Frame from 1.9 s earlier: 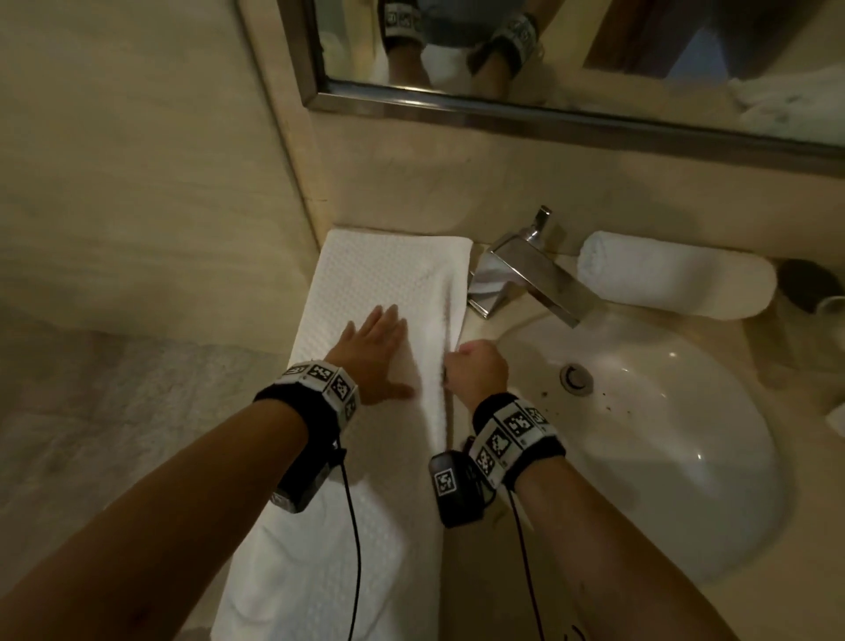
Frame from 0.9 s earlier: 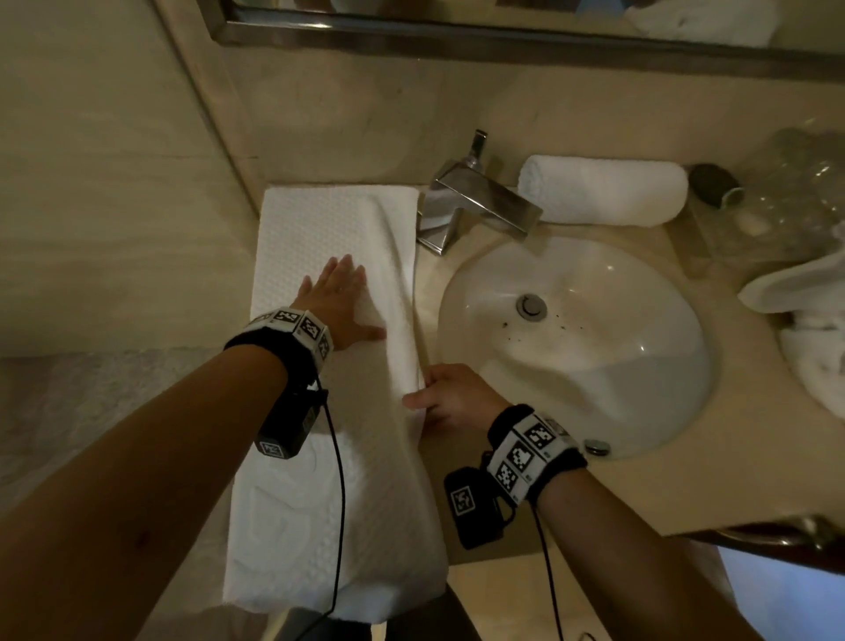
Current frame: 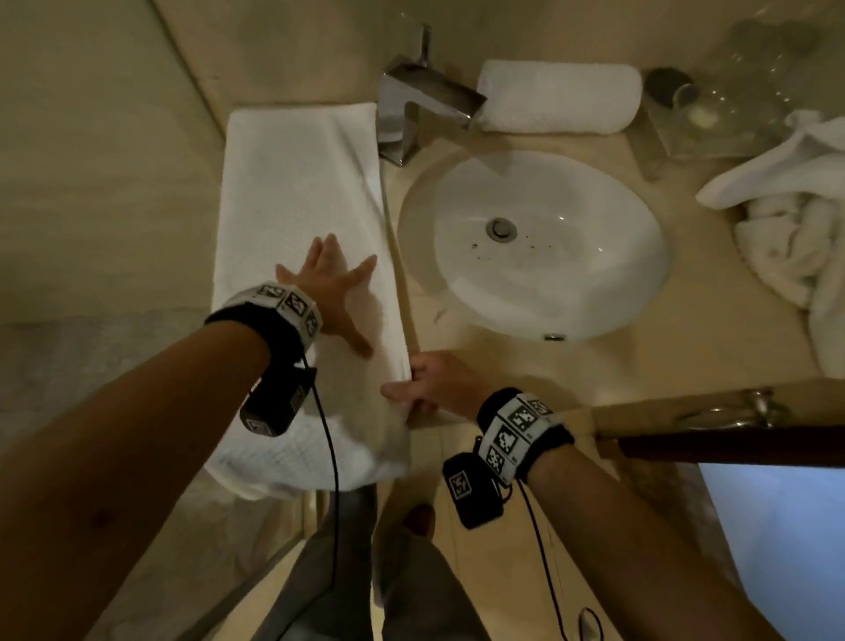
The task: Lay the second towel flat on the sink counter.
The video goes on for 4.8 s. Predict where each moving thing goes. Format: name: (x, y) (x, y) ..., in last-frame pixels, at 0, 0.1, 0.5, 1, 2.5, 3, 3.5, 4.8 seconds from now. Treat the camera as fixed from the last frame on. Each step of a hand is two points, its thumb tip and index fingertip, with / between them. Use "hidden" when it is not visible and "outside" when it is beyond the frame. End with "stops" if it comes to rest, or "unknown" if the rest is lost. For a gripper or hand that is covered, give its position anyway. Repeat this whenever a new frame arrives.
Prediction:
white textured towel: (314, 311) (316, 312) (322, 317) (314, 305) (311, 257) (304, 250) (303, 242) (298, 257)
left hand: (372, 354)/(371, 255) (373, 356)/(371, 255) (371, 356)/(368, 260) (335, 287)/(340, 232) (235, 141)/(223, 120) (224, 133)/(226, 129) (235, 100)/(234, 89) unknown
right hand: (381, 389)/(385, 385) (387, 401)/(404, 404) (427, 446)/(449, 466) (383, 260)/(376, 259) (336, 118)/(361, 130) (271, 135)/(266, 102) (256, 147)/(253, 118) (250, 141)/(248, 110)

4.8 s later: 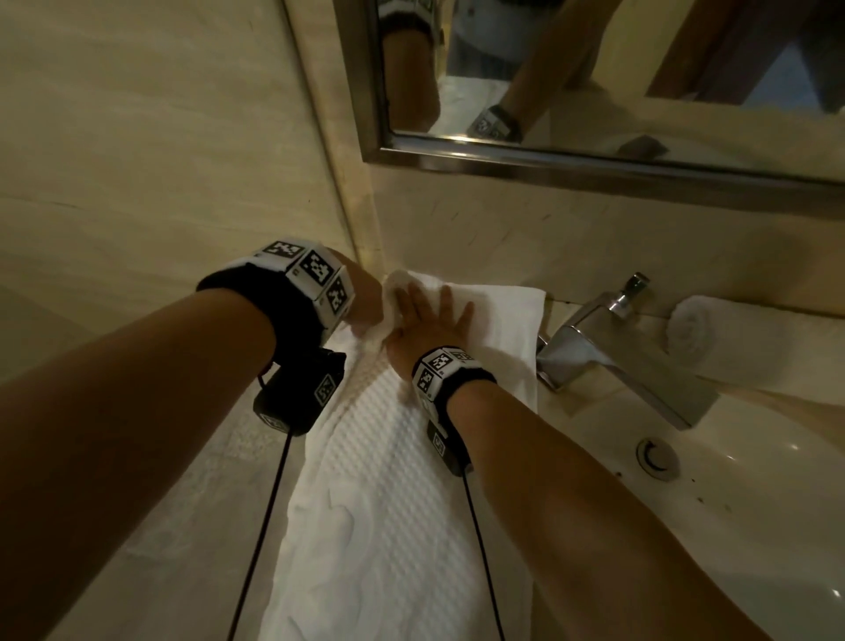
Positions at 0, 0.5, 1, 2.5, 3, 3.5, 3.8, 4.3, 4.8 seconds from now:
white textured towel: (407, 469) (399, 488) (418, 496) (422, 443) (421, 456) (420, 476) (419, 485) (417, 492) (419, 496)
right hand: (392, 327)/(399, 288) (388, 339)/(400, 288) (467, 293)/(458, 302) (514, 307)/(546, 315) (509, 310)/(526, 306) (468, 373)/(476, 351) (500, 371)/(522, 346) (475, 415)/(476, 419) (518, 411)/(546, 403)

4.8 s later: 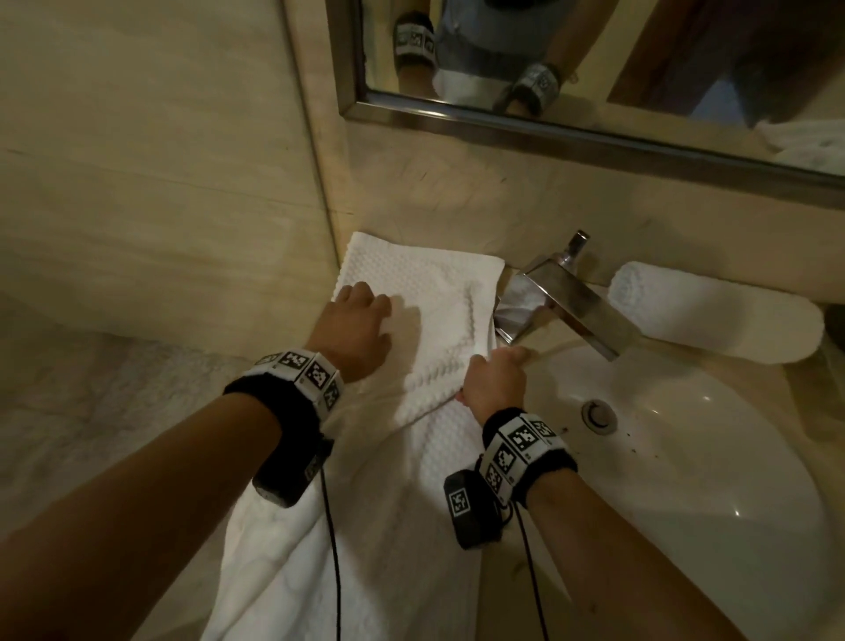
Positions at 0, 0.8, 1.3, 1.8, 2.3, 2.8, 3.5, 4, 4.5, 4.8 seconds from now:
white textured towel: (383, 436) (378, 486) (372, 507) (361, 534) outside (361, 631) (353, 618) (359, 606) outside (361, 605)
left hand: (391, 335)/(390, 308) (271, 567)/(268, 524) (308, 578)/(299, 545) outside outside outside outside outside outside outside
right hand: (476, 360)/(502, 355) (465, 371)/(475, 355) (354, 490)/(376, 498) (364, 568)/(374, 549) outside outside outside outside outside outside

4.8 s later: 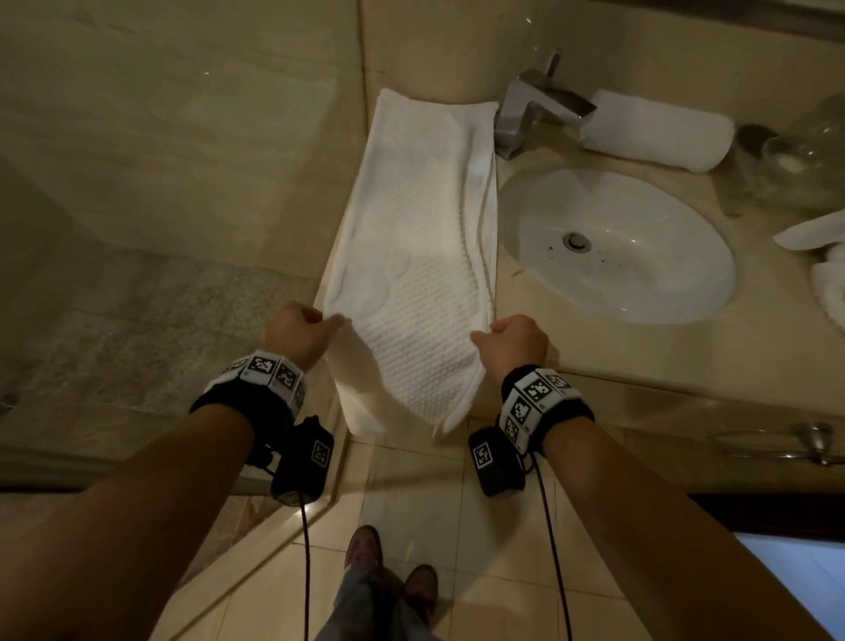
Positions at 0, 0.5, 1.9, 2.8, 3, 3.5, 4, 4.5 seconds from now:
white textured towel: (415, 264) (421, 261) (416, 269) (416, 257) (417, 254) (420, 229) (419, 210) (421, 197)
left hand: (340, 315)/(320, 324) (336, 311)/(329, 312) (340, 305)/(313, 301) (355, 253)/(330, 257) (355, 221)/(337, 227) (368, 158)/(353, 168) (387, 121)/(363, 131) (387, 96)/(373, 108)
right hand: (476, 332)/(492, 332) (503, 307)/(493, 317) (485, 333)/(494, 347) (476, 282)/(487, 301) (478, 253)/(487, 269) (487, 180)/(500, 184) (474, 129)/(480, 142) (473, 141)/(497, 121)

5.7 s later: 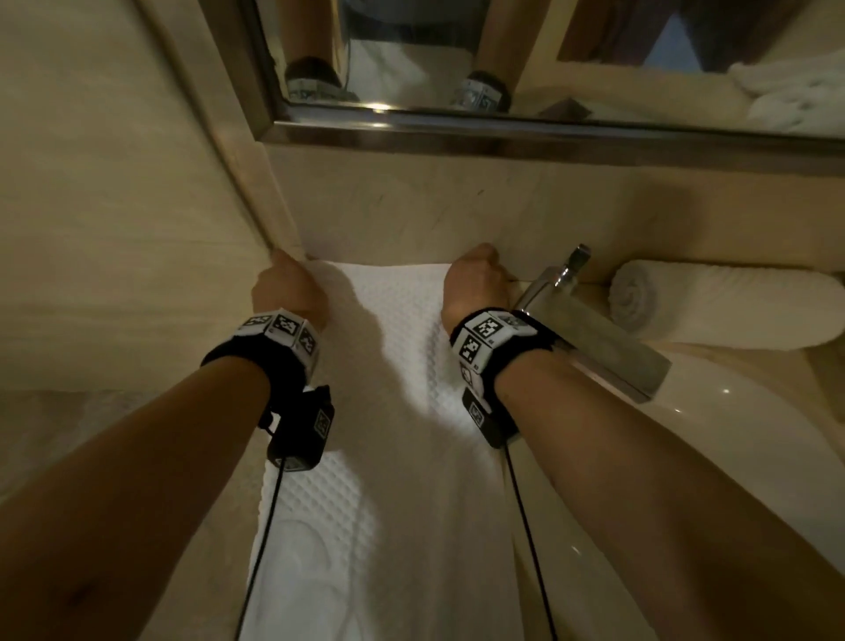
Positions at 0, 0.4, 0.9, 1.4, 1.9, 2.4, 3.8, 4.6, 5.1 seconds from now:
white textured towel: (385, 456) (385, 497) (401, 625) outside outside outside outside outside outside
left hand: (309, 278)/(282, 263) (371, 338)/(354, 307) (348, 626)/(297, 578) outside outside outside outside outside outside
right hand: (474, 263)/(493, 251) (436, 375)/(419, 348) outside/(430, 592) outside outside outside outside outside outside

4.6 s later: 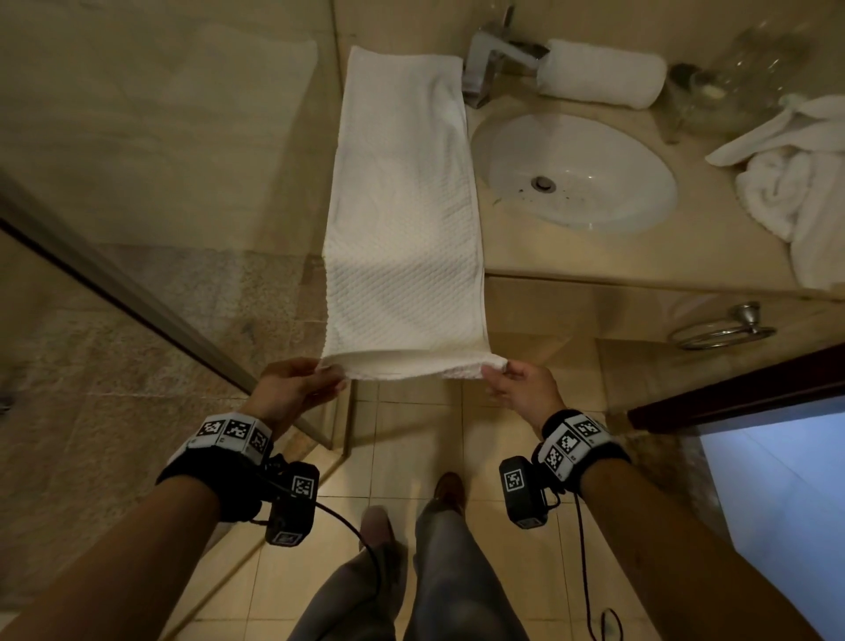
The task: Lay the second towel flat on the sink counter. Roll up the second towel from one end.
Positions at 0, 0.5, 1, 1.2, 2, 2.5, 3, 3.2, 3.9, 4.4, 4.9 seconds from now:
white textured towel: (404, 227) (402, 225) (402, 220) (402, 216) (402, 211) (401, 204) (401, 201) (401, 199) (402, 189) (403, 184) (408, 173)
left hand: (337, 372)/(340, 367) (342, 355)/(323, 339) (337, 364)/(341, 351) (332, 340)/(332, 348) (333, 352)/(344, 325) (335, 300)/(333, 318) (337, 293)/(338, 291) (333, 303)/(343, 287) (340, 256)/(334, 283) (343, 257)/(341, 272) (393, 266)/(368, 222)
right hand: (481, 373)/(483, 369) (473, 358)/(483, 344) (473, 370)/(473, 353) (476, 345)/(481, 344) (477, 357)/(464, 326) (454, 300)/(474, 332) (463, 286)/(458, 285) (467, 307)/(460, 289) (454, 262)/(459, 277) (454, 294)/(461, 259) (462, 226)/(466, 249)

